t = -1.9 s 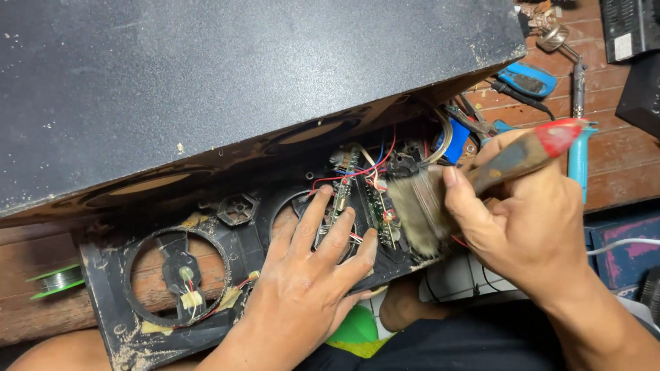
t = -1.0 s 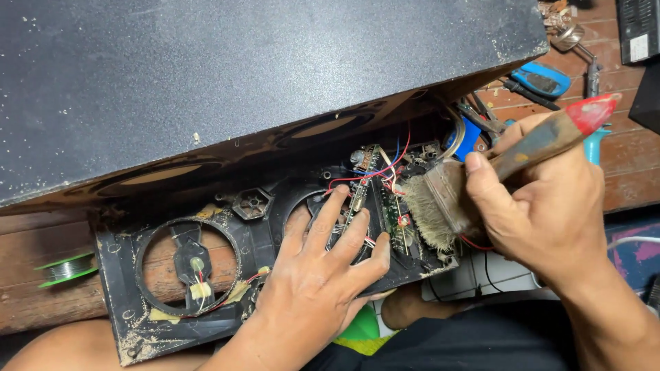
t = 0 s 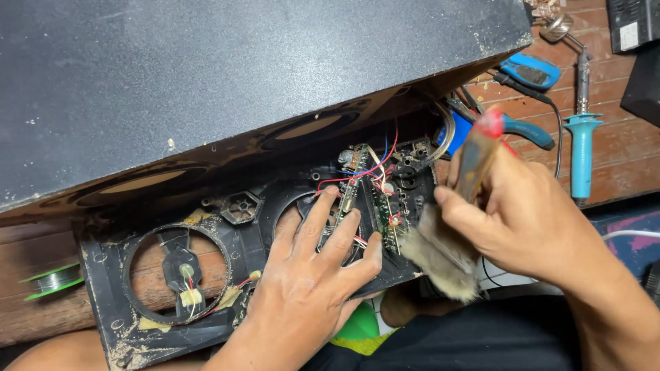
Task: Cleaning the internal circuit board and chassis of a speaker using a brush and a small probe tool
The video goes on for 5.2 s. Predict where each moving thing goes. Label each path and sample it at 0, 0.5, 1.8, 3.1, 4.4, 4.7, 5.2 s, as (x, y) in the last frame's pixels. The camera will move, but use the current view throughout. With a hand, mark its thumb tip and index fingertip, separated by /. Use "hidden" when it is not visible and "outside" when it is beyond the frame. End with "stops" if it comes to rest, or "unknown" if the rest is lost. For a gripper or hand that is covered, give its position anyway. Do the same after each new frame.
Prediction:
paintbrush with red-tipped wooden handle: (464, 196) (498, 163) (657, 119) (516, 105) (498, 131) stops
small metal precision screwdriver: hidden hidden hidden hidden (521, 206) (532, 220) (499, 174)
left hand: (365, 289)/(377, 242) (368, 281)/(378, 243) (384, 292)/(382, 242) (384, 292)/(381, 241) (364, 296)/(376, 243) (362, 297)/(374, 242) (360, 291)/(371, 243)
right hand: (444, 190)/(466, 187) (461, 167)/(483, 164) (657, 101)/outside (484, 126)/(506, 88) (523, 169)/(520, 153) (516, 224)/(519, 195) (472, 177)/(461, 169)

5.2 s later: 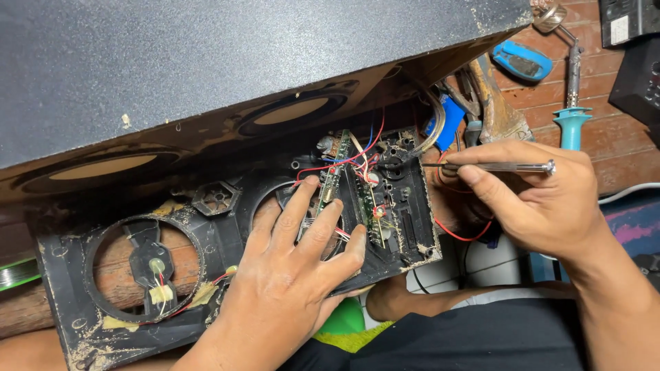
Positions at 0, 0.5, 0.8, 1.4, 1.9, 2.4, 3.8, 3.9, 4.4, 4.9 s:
small metal precision screwdriver: (493, 166) (474, 173) (472, 178) (487, 193) (476, 198) (480, 210) (488, 223) (493, 235) (488, 220) (485, 227)
left hand: (347, 287)/(359, 237) (347, 284)/(357, 234) (346, 273)/(357, 233) (345, 272)/(357, 233) (351, 260)/(358, 232) (348, 277)/(358, 235) (343, 279)/(358, 235) (346, 281)/(358, 234) (347, 274)/(359, 234) (347, 286)/(360, 235)
right hand: (464, 168)/(453, 160) (448, 175)/(438, 167) (450, 178)/(438, 173) (461, 198)/(453, 194) (453, 201)/(438, 191) (460, 212)/(444, 203) (462, 227)/(446, 216) (463, 232)/(456, 227) (461, 223)/(449, 215) (459, 223)/(454, 216)

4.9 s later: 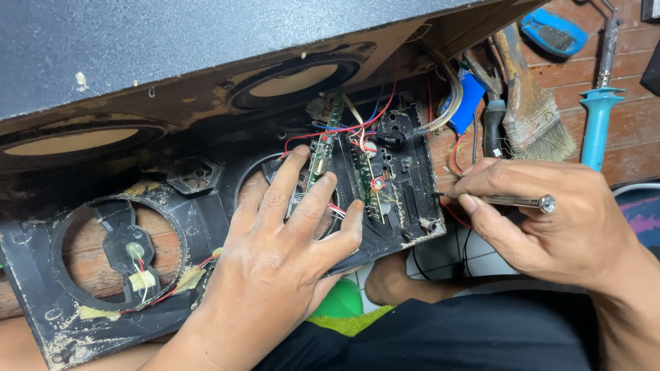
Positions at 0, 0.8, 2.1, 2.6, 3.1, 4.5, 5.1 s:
small metal precision screwdriver: (495, 200) (493, 196) (508, 187) (498, 229) (495, 237) (471, 273) (475, 269)
left hand: (344, 265)/(357, 213) (344, 264)/(358, 213) (345, 255)/(358, 215) (344, 248)/(358, 213) (343, 250)/(359, 213) (348, 239)/(357, 214) (346, 233)/(356, 213)
right hand: (466, 197)/(460, 189) (469, 195)/(454, 184) (487, 191)/(476, 182) (477, 232)/(474, 226) (475, 238)/(463, 231) (451, 271)/(438, 261) (453, 268)/(441, 258)

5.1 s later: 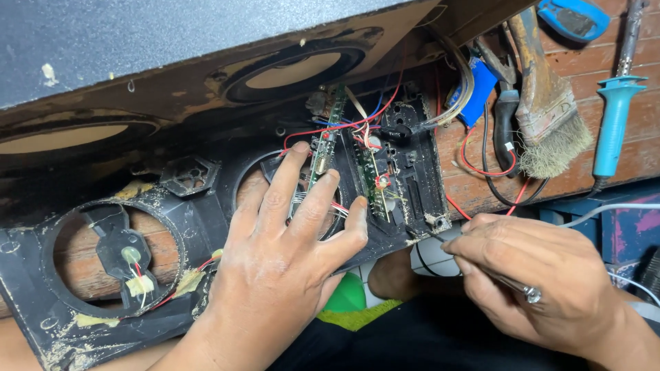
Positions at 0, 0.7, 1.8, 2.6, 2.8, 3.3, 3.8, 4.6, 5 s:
small metal precision screwdriver: (486, 268) (485, 280) (456, 288) (470, 272) (537, 238) (486, 177) (478, 171) stops
left hand: (349, 231)/(359, 210) (348, 231)/(360, 210) (345, 237)/(359, 210) (347, 237)/(360, 211) (350, 234)/(360, 211) (347, 249)/(364, 214) (350, 245)/(362, 212) stops
right hand: (462, 267)/(449, 256) (461, 275)/(442, 266) (435, 279)/(420, 267) (453, 272)/(434, 260) (495, 234)/(477, 223) (459, 181)/(444, 173) (452, 173)/(438, 169) (449, 178)/(433, 172) (447, 168)/(433, 160)

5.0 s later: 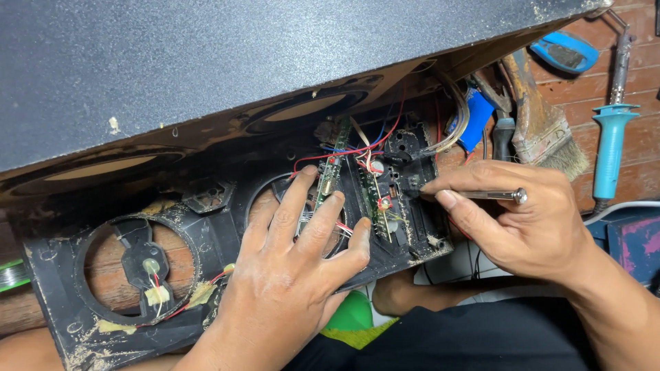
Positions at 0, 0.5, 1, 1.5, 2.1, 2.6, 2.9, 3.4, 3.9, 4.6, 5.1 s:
small metal precision screwdriver: (472, 194) (470, 189) (473, 197) (469, 195) (476, 204) (472, 204) (472, 203) (473, 206) (470, 209) stops
right hand: (445, 191)/(432, 183) (443, 189)/(430, 180) (446, 200)/(432, 197) (443, 198)/(430, 194) (450, 206)/(436, 204) (448, 207)/(432, 204) (448, 206)/(433, 202) (450, 209)/(434, 207) (448, 212)/(435, 210) (448, 216)/(433, 215) (449, 215)/(434, 215)

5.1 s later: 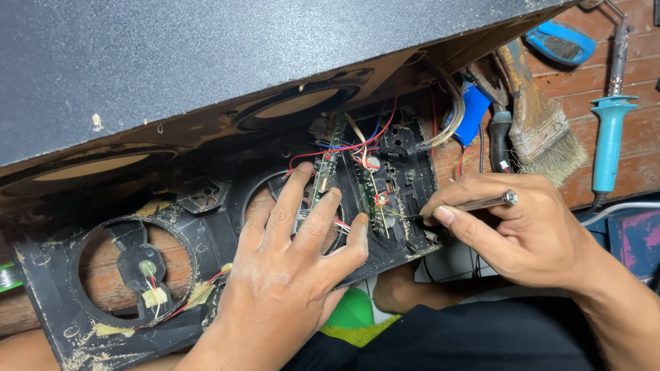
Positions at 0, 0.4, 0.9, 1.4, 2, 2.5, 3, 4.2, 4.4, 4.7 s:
small metal precision screwdriver: (464, 206) (466, 211) (466, 215) (464, 209) (472, 229) (474, 234) (487, 220) (472, 224) stops
right hand: (445, 209)/(430, 210) (446, 214)/(432, 215) (445, 217)/(432, 218) (444, 214)/(432, 213) (451, 232)/(435, 226) (452, 236)/(435, 229) (463, 222)/(446, 219) (452, 226)/(438, 224) stops

